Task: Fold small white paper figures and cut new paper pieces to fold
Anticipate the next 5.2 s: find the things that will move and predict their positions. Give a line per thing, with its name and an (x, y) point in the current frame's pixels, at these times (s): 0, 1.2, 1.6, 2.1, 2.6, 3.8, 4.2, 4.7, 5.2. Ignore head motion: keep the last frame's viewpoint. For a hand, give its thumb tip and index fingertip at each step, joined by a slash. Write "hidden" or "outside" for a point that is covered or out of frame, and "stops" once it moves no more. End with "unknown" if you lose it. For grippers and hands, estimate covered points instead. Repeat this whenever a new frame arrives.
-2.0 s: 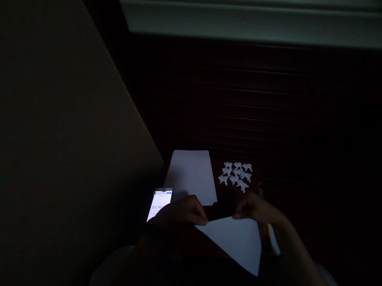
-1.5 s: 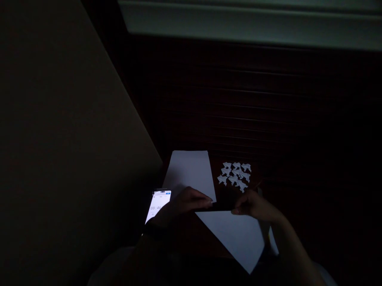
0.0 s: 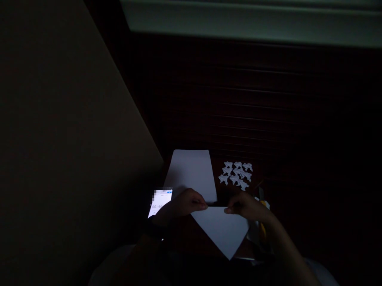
folded white paper sheet: (224, 227) (218, 254) (207, 264) (209, 273) (216, 259) (215, 267) (213, 254) (214, 253) (211, 269)
left hand: (206, 208)/(207, 209) (193, 216)/(197, 214) (192, 225)/(198, 222) (193, 239)/(207, 229) (206, 254)/(211, 235) (202, 243)/(215, 236) (202, 243)/(209, 228) (202, 243)/(206, 228) (210, 255)/(216, 233)

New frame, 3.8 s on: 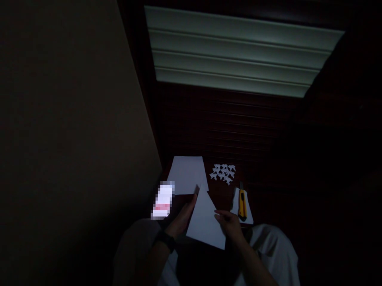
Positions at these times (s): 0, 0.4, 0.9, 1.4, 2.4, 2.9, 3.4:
folded white paper sheet: (206, 222) (204, 215) (205, 213) (203, 215) (208, 200) stops
left hand: (197, 201)/(206, 203) (197, 203)/(202, 199) (197, 204)/(200, 200) (202, 207)/(206, 200) (204, 194)/(206, 197) unknown
right hand: (218, 216)/(217, 212) (222, 214)/(221, 209) (225, 215)/(223, 207) (216, 209)/(213, 197) (221, 200)/(219, 200) (245, 200)/(243, 203) (225, 197)/(221, 195)

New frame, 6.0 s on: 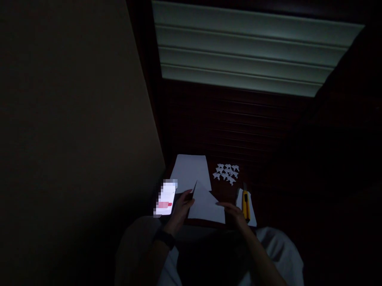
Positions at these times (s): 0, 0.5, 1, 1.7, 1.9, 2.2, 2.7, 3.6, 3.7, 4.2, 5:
folded white paper sheet: (205, 205) (208, 206) (209, 209) (209, 202) (211, 204) (215, 204) (214, 191) (210, 193) (210, 195) (209, 194) (212, 181)
left hand: (194, 199)/(193, 192) (193, 202)/(196, 200) (202, 215)/(204, 205) (204, 212)/(203, 214) (207, 218)/(207, 221) (213, 220)/(215, 221) (206, 183)/(209, 180) (206, 175)/(207, 178) (206, 176)/(207, 179) (207, 179)/(209, 180) (212, 185)/(210, 182)
right hand: (226, 209)/(221, 203) (223, 214)/(220, 208) (225, 215)/(221, 207) (226, 208)/(226, 208) (231, 204)/(231, 201) (228, 203)/(224, 200) (220, 193)/(218, 188) (214, 178)/(210, 185) (214, 179)/(210, 186) (210, 185)/(204, 190) (213, 181)/(210, 183)

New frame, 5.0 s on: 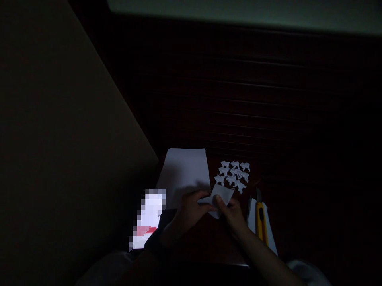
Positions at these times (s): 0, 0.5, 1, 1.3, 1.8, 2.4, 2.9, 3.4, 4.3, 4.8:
folded white paper sheet: (215, 199) (217, 208) (217, 209) (215, 213) (214, 216) (213, 216) (210, 214) (212, 214) (214, 238) (213, 241)
left hand: (215, 207)/(213, 198) (214, 213)/(211, 214) (215, 211)/(210, 216) (216, 208)/(210, 217) (214, 206)/(210, 216) (213, 204)/(212, 214) (210, 196)/(207, 199) (210, 196)/(210, 198) (214, 205)/(212, 215) (216, 208)/(213, 216)
right hand: (217, 200)/(213, 201) (232, 202)/(229, 194) (229, 195)/(226, 193) (227, 194)/(224, 192) (227, 193)/(224, 198) (226, 194)/(224, 202) (223, 197)/(219, 204) (223, 197)/(220, 205) (220, 212)/(215, 215) (220, 213)/(208, 221)

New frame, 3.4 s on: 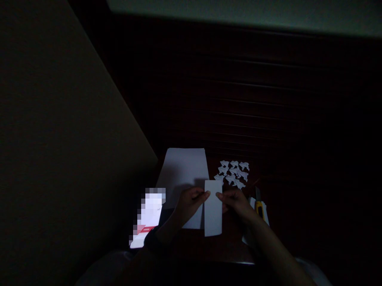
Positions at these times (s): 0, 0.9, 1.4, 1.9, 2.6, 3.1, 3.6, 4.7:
folded white paper sheet: (210, 212) (212, 236) (211, 239) (210, 239) (205, 242) (204, 242) (206, 218) (209, 214)
left hand: (209, 195)/(209, 197) (212, 203)/(211, 213) (214, 207)/(211, 214) (215, 208)/(212, 214) (213, 206)/(211, 214) (211, 204)/(210, 211) (208, 194)/(211, 197) (212, 205)/(204, 213)
right hand: (222, 195)/(218, 204) (219, 210)/(213, 213) (218, 211)/(206, 219) unknown

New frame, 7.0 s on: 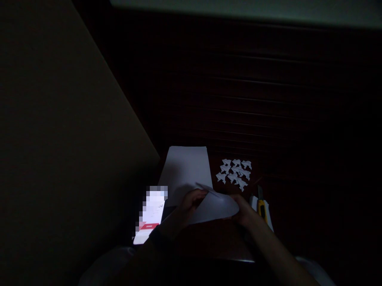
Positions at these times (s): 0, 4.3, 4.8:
folded white paper sheet: (212, 207) (203, 200) (203, 200)

